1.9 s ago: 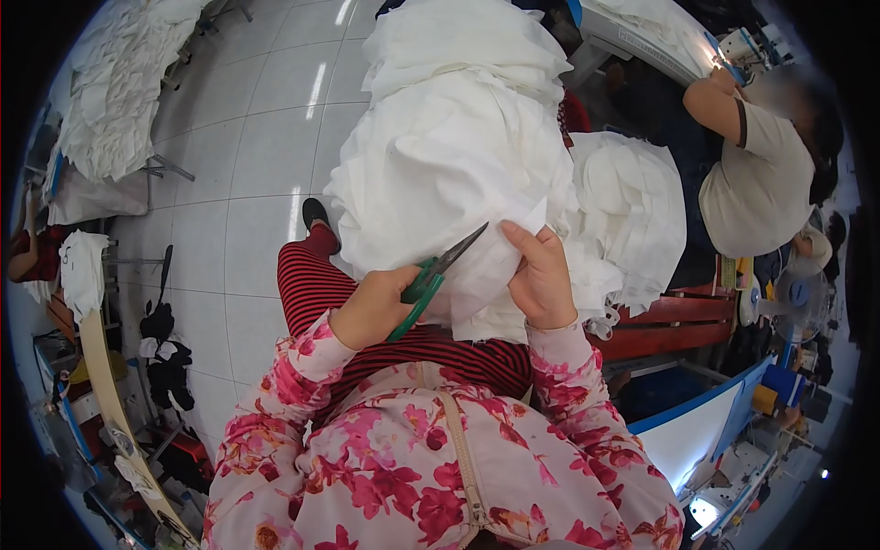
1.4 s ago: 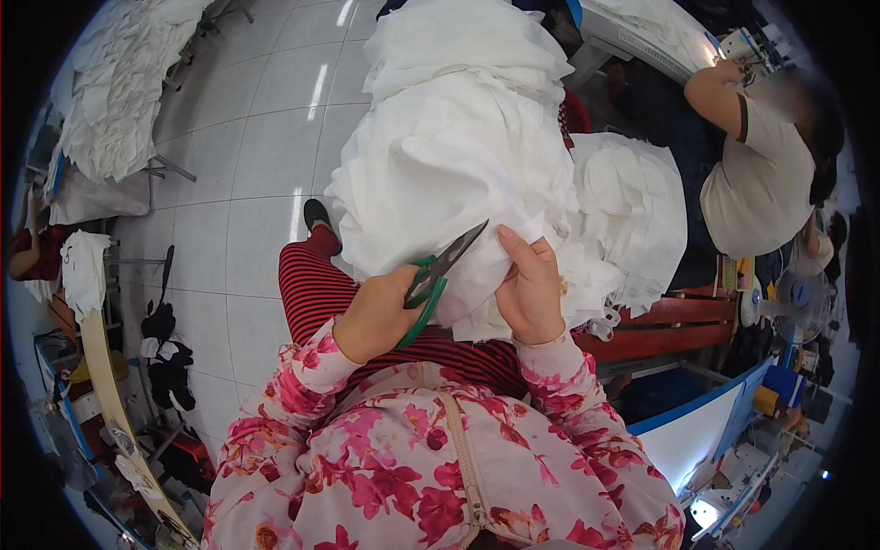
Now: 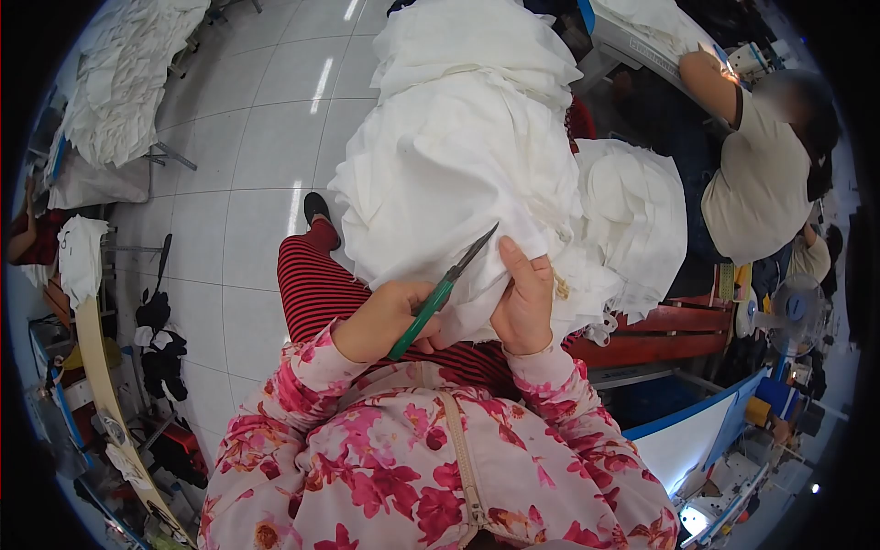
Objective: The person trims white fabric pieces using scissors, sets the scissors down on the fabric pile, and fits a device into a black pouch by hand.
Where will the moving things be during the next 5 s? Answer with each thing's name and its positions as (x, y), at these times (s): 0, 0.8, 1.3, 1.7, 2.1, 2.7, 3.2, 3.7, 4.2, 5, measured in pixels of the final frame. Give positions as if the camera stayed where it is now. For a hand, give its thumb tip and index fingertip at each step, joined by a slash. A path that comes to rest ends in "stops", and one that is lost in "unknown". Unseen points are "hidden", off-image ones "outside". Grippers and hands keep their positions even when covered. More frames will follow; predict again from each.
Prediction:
green-handled scissors: (443, 287) (435, 282) (439, 278) (437, 279) (437, 279) (437, 280) (420, 279) (363, 164) (435, 198) (467, 204)
white fabric piece: (474, 224) (478, 232) (484, 235) (485, 236) (486, 236) (486, 237) (495, 235) (465, 195) (489, 232) (508, 226)
left hand: (440, 323)/(445, 312) (429, 318)/(431, 304) (429, 306)/(431, 285) (417, 312)/(426, 293) (416, 310)/(428, 294) (417, 311)/(427, 297) (415, 307)/(418, 302) (430, 182)/(412, 171) (477, 320)/(461, 248) (484, 252)/(465, 205)

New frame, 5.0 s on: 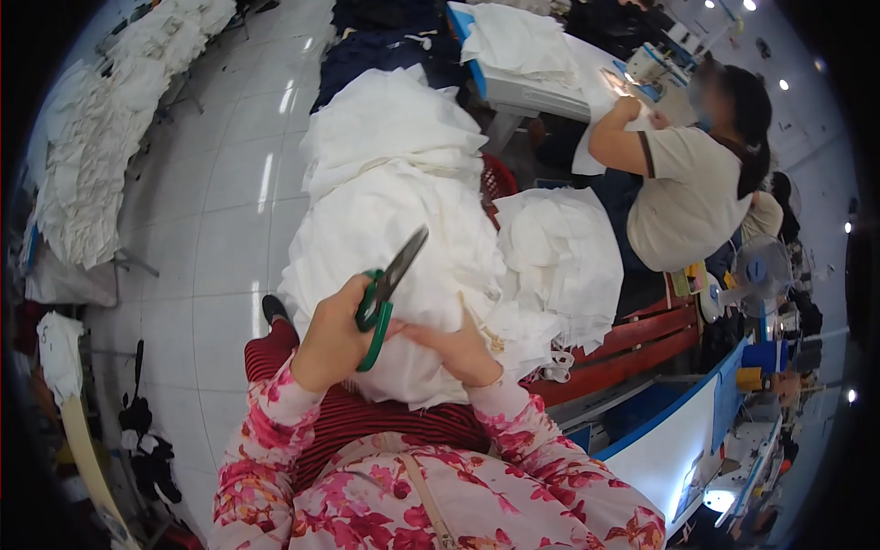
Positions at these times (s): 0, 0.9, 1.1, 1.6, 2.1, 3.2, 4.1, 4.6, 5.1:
green-handled scissors: (381, 293) (372, 245) (368, 247) (392, 341) stops
white fabric piece: (419, 302) (399, 319) (420, 306) (448, 286) (452, 290) (442, 289) (449, 297) stops
left hand: (402, 328)/(380, 294) (399, 277)/(378, 261) (383, 276)/(362, 267) (385, 366)/(377, 348) (390, 363)/(380, 345) (379, 372)/(383, 355) (392, 363)/(387, 352) (388, 361)/(388, 346) (388, 363)/(383, 345)
right hand: (411, 329)/(408, 290) (423, 314)/(416, 280) (442, 290)/(433, 270) (454, 288)/(459, 260) (454, 288)/(458, 263) (443, 310)/(446, 268) (465, 285)/(472, 253) (455, 289)/(467, 251) (454, 290)/(469, 250)

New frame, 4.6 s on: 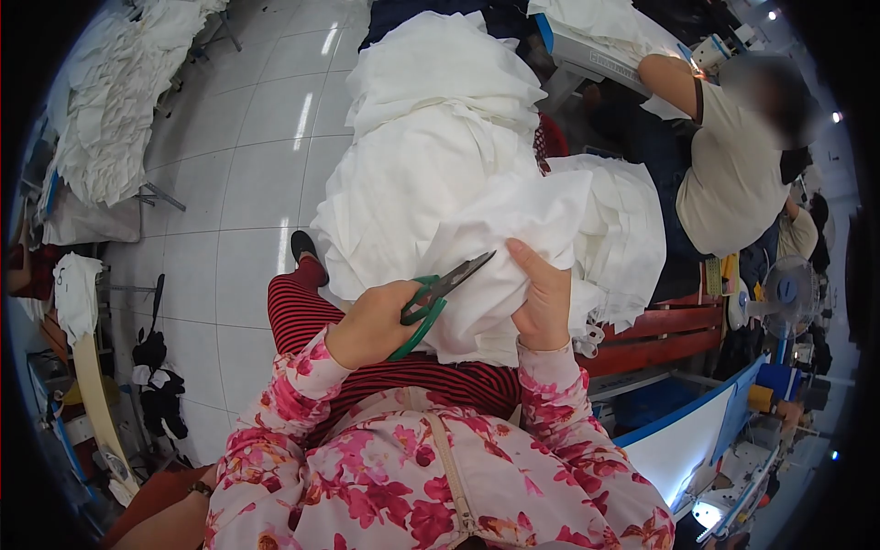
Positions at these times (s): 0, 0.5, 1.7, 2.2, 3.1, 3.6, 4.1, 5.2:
right hand: (513, 243)/(529, 204) (512, 244)/(531, 204) (500, 262)/(521, 210) (521, 246)/(528, 208) (522, 238)/(532, 208) (524, 239)/(537, 208) (536, 242)/(546, 213) (529, 254)/(525, 221)

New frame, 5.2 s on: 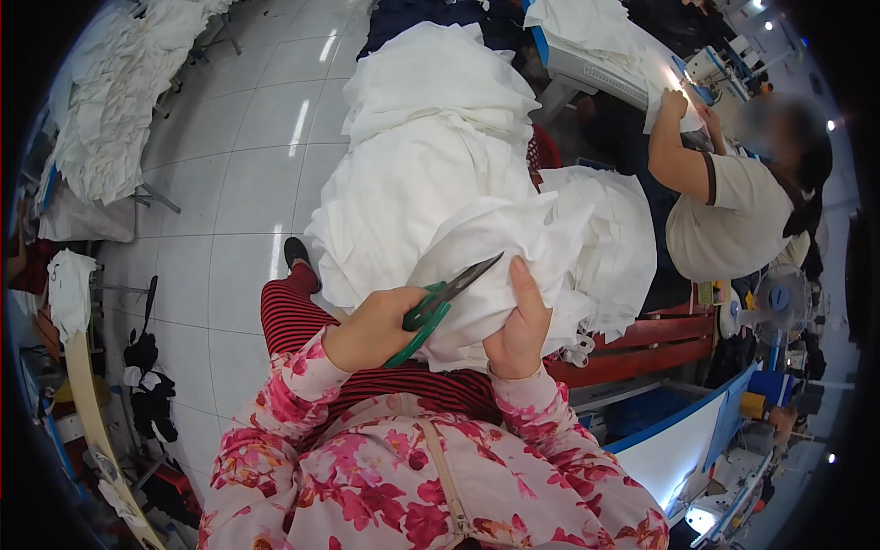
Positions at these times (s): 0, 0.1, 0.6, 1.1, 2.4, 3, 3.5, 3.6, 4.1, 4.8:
green-handled scissors: (441, 298) (441, 298) (442, 302) (438, 302) (424, 292) (426, 293) (427, 293) (426, 293) (428, 294) (300, 243)
white fabric piece: (496, 263) (496, 263) (497, 264) (495, 264) (492, 269) (495, 269) (496, 269) (496, 269) (497, 268) (495, 203)
left hand: (421, 332)/(433, 308) (421, 338)/(433, 313) (426, 342)/(439, 324) (428, 339)/(437, 328) (407, 316)/(413, 300) (408, 318)/(413, 301) (411, 313)/(419, 296) (410, 313)/(419, 295) (415, 318)/(413, 309) (315, 268)/(321, 246)
right hand: (519, 262)/(515, 230) (519, 262)/(514, 231) (520, 264)/(515, 234) (518, 260)/(520, 230) (513, 264)/(526, 219) (517, 257)/(536, 216) (521, 257)/(542, 215) unknown

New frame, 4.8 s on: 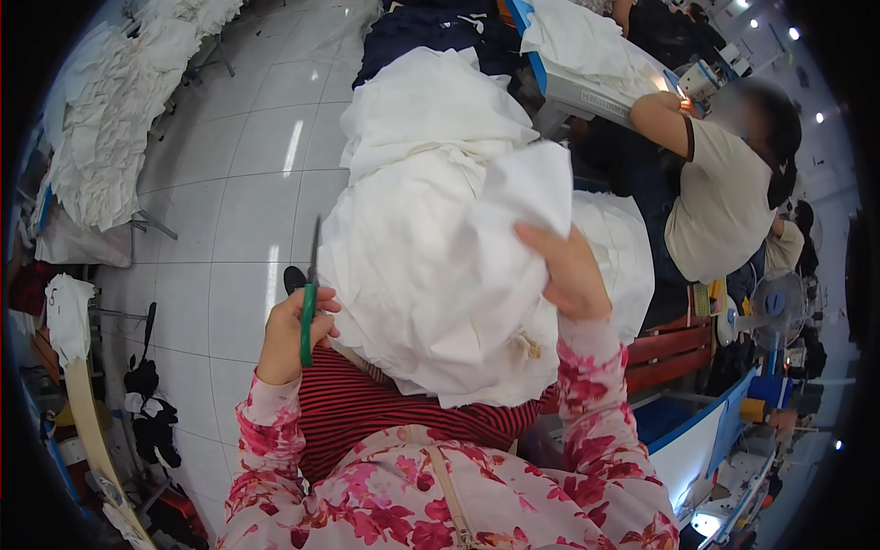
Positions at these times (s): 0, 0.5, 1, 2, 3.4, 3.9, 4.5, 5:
green-handled scissors: (309, 293) (274, 299) (297, 303) (341, 278) (373, 301) (386, 298) (358, 248) (432, 327)
white fabric piece: (503, 254) (440, 53) (438, 109) stops
white fabric piece: (410, 250) (410, 250) (410, 250) (411, 278) (410, 257) (403, 252) (409, 276) (400, 289)
left hand: (326, 319)/(331, 295) (296, 316)/(296, 298) (318, 324)/(317, 305) (345, 296)/(334, 290) (406, 320)/(395, 314) (398, 315)/(382, 301) (383, 280)/(369, 269) (437, 345)/(425, 331)
right hand: (520, 224)/(506, 197) (513, 53)/(523, 43) (549, 169)/(550, 166) (385, 425)/(378, 415) (477, 284)/(445, 270) (431, 318)/(428, 271) (435, 313)/(422, 304) (442, 309)/(430, 305)

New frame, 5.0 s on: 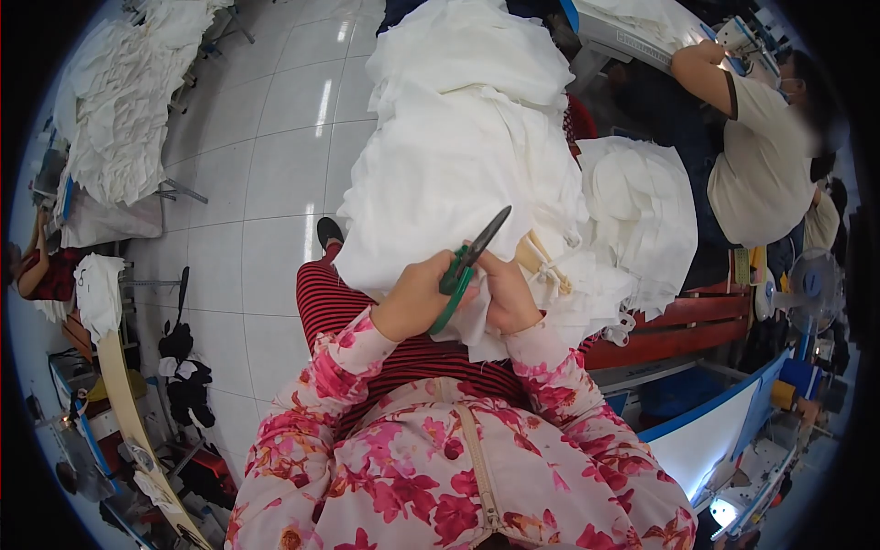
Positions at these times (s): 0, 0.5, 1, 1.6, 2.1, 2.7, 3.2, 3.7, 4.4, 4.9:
green-handled scissors: (463, 267) (442, 224) (431, 221) (423, 230) (440, 238) (429, 238) (420, 263) (421, 312) stops
white fabric piece: (429, 227) (442, 233) (442, 240) (439, 237) (433, 236) (434, 238) (438, 237) (434, 238) stops
left hand: (468, 287)/(456, 272) (453, 252)/(434, 234) (447, 247)/(425, 234) (446, 254)/(424, 243) (455, 262)/(432, 248) (449, 257)/(428, 248) (434, 283)/(411, 272) (424, 339)/(414, 334) (430, 345)/(427, 351) (429, 345)/(422, 343)
right hand: (475, 247)/(461, 244) (469, 250)/(475, 226) (476, 260)/(481, 229) (475, 255)/(476, 230) (469, 257)/(466, 239) (470, 258)/(462, 241) (475, 248)/(478, 224) (461, 261)/(476, 224) (457, 268)/(463, 240) (458, 262)/(470, 227)

